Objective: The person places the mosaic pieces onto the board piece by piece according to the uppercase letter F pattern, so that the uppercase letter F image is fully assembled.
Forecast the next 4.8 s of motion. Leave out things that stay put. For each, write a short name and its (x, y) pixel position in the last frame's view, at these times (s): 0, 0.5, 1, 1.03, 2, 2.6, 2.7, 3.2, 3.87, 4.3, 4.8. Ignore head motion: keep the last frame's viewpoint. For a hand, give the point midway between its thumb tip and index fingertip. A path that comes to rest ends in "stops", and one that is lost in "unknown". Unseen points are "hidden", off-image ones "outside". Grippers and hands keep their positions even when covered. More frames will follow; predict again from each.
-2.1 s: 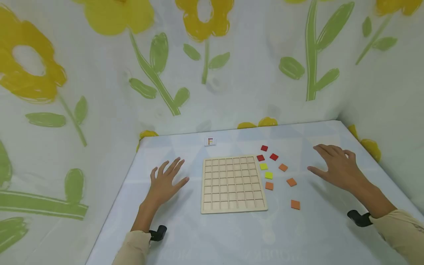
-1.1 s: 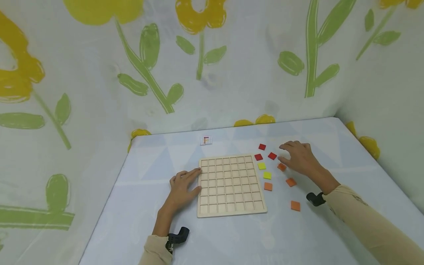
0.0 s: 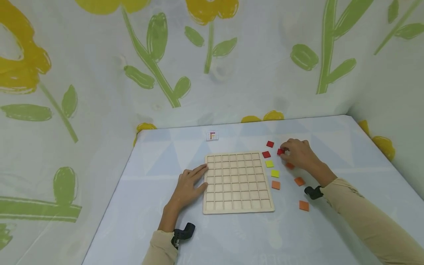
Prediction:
red square mosaic tile: (281, 152) (272, 150) (256, 152) (254, 152) (229, 160) (227, 163) stops
right hand: (280, 153) (272, 152) (256, 154) (255, 155) (228, 162) (225, 166) (226, 165) (225, 167) (239, 159) (252, 155) (260, 154)

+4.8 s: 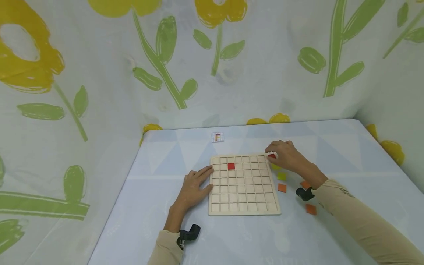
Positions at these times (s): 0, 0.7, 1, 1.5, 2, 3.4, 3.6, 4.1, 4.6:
red square mosaic tile: (272, 156) (272, 157) (272, 157) (273, 157) (272, 156) (256, 160) (255, 160) (250, 162) (247, 163)
right hand: (266, 157) (272, 158) (272, 158) (272, 158) (272, 158) (256, 162) (254, 163) (249, 165) (246, 166)

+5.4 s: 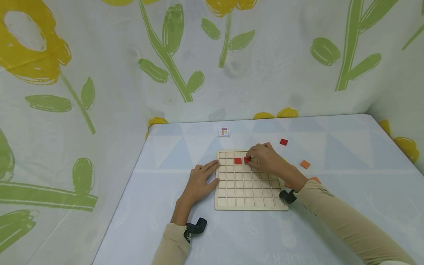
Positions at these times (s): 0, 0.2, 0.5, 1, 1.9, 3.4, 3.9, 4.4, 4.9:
right hand: (246, 162) (246, 162) (245, 163) (245, 163) (251, 156) (277, 145) (282, 144) stops

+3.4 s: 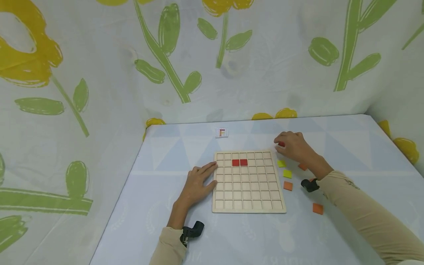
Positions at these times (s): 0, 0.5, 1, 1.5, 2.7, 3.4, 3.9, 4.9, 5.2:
red square mosaic tile: (282, 144) (282, 143) (282, 143) (283, 143) (269, 149) (261, 153) (259, 155) (254, 159) (253, 161)
right hand: (275, 147) (280, 145) (283, 145) (283, 145) (270, 153) (261, 157) (259, 159) (253, 163) (253, 164)

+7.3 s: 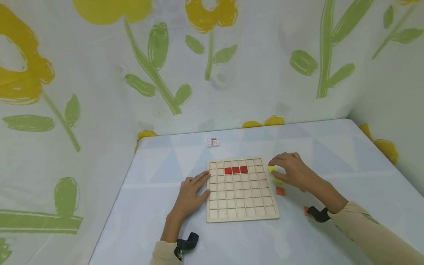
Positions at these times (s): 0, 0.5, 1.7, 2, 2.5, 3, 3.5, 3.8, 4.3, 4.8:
orange square mosaic tile: (307, 211) (307, 211) (309, 211) (309, 210) (299, 202) (285, 195) (276, 186) (269, 183) (258, 180) (245, 175)
right hand: (271, 171) (284, 177) (307, 215) (308, 215) (296, 205) (285, 198) (274, 190) (268, 187) (257, 183) (244, 178)

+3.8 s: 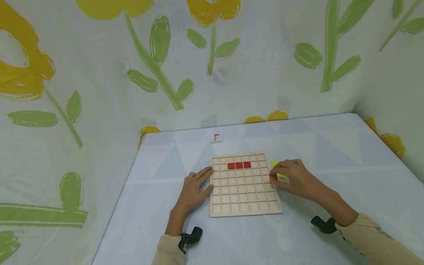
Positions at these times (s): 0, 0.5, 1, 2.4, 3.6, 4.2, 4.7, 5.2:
orange square mosaic tile: (273, 178) (262, 175) (249, 170) (233, 173) stops
right hand: (272, 182) (260, 179) (248, 173) (230, 176) (264, 173) (281, 182) (283, 190) (281, 186)

